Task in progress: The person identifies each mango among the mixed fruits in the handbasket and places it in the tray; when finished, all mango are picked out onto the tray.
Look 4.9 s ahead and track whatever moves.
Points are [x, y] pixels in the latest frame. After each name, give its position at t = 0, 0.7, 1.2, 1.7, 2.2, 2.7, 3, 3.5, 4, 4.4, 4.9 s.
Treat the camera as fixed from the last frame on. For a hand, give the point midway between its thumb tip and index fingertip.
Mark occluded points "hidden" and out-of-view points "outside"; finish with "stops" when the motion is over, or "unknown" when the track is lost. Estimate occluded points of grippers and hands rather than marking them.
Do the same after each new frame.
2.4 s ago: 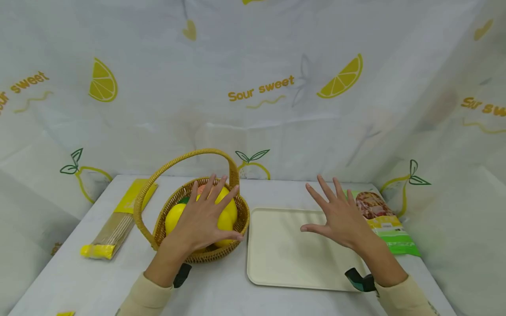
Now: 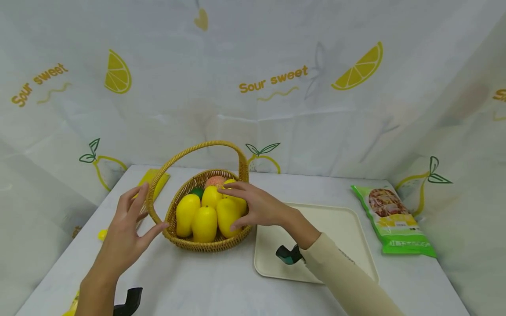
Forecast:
yellow mango: [229, 217] [228, 217] [229, 218] [229, 216] [236, 206] [246, 200] [252, 199] [272, 194] [278, 203] [278, 212] [277, 217]
right hand: [229, 211] [230, 216] [230, 216] [230, 213] [239, 202] [250, 196] [256, 195] [279, 188] [286, 195] [284, 201] [282, 206]

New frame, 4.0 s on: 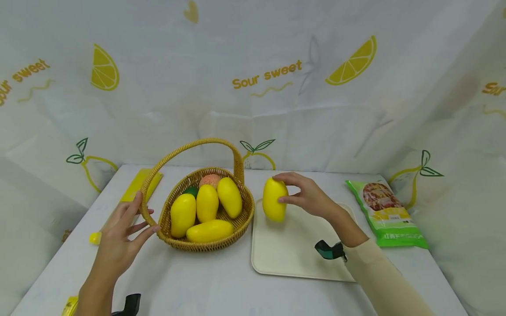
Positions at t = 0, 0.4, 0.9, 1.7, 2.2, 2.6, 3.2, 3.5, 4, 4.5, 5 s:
yellow mango: [274, 200] [273, 208] [271, 212] [270, 209] [269, 206] [270, 206] [274, 205] stops
right hand: [282, 191] [280, 198] [278, 203] [276, 203] [276, 202] [277, 201] [276, 199] [274, 197] [266, 196] [254, 195] [242, 200]

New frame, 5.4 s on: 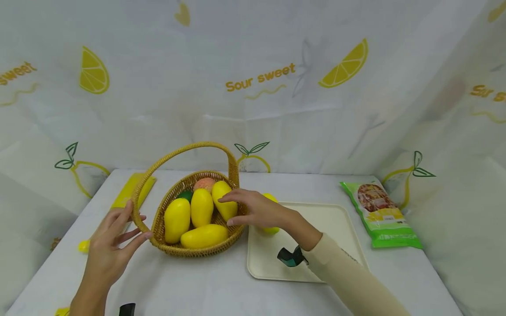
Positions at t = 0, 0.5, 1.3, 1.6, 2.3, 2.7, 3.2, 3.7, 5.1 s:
yellow mango: [205, 236] [205, 236] [205, 236] [205, 236] [204, 237] [203, 237] [203, 236] [203, 237] [210, 220]
right hand: [228, 214] [217, 224] [209, 230] [209, 233] [204, 239] [202, 239] [202, 240] [204, 241] [210, 221]

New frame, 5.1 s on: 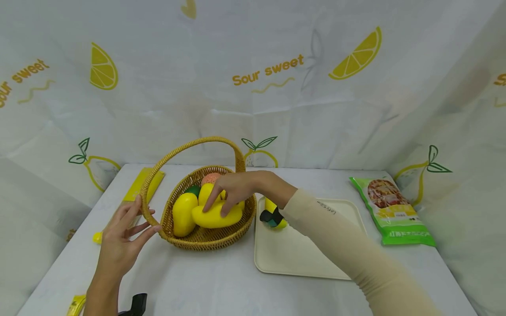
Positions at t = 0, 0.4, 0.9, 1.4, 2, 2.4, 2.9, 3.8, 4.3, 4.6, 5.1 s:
yellow mango: [217, 215] [232, 200] [254, 185] [282, 175] [304, 183] [306, 193] [304, 202] [303, 209] stops
right hand: [217, 216] [234, 200] [262, 183] [295, 173] [317, 182] [316, 195] [314, 204] [311, 211] [313, 210] [314, 209] [315, 203]

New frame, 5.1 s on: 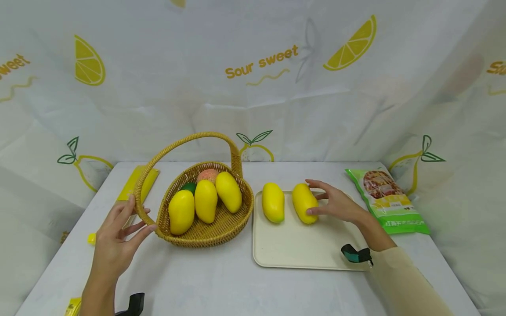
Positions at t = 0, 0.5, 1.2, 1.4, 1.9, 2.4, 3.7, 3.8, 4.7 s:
right hand: [312, 196] [314, 190] [299, 171] [292, 170] [282, 171] [269, 175] [235, 182] [234, 183] [224, 188]

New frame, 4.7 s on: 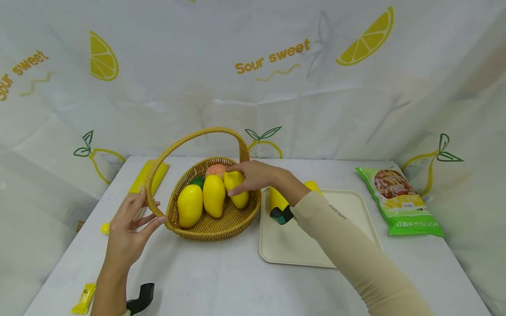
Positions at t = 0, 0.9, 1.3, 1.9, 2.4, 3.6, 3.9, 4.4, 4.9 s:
yellow mango: [236, 189] [237, 191] [237, 199] [238, 199] [238, 198] [238, 195] [239, 193] [245, 188] [266, 188]
right hand: [232, 183] [230, 188] [228, 192] [228, 193] [228, 195] [230, 191] [232, 190] [237, 183] [261, 182]

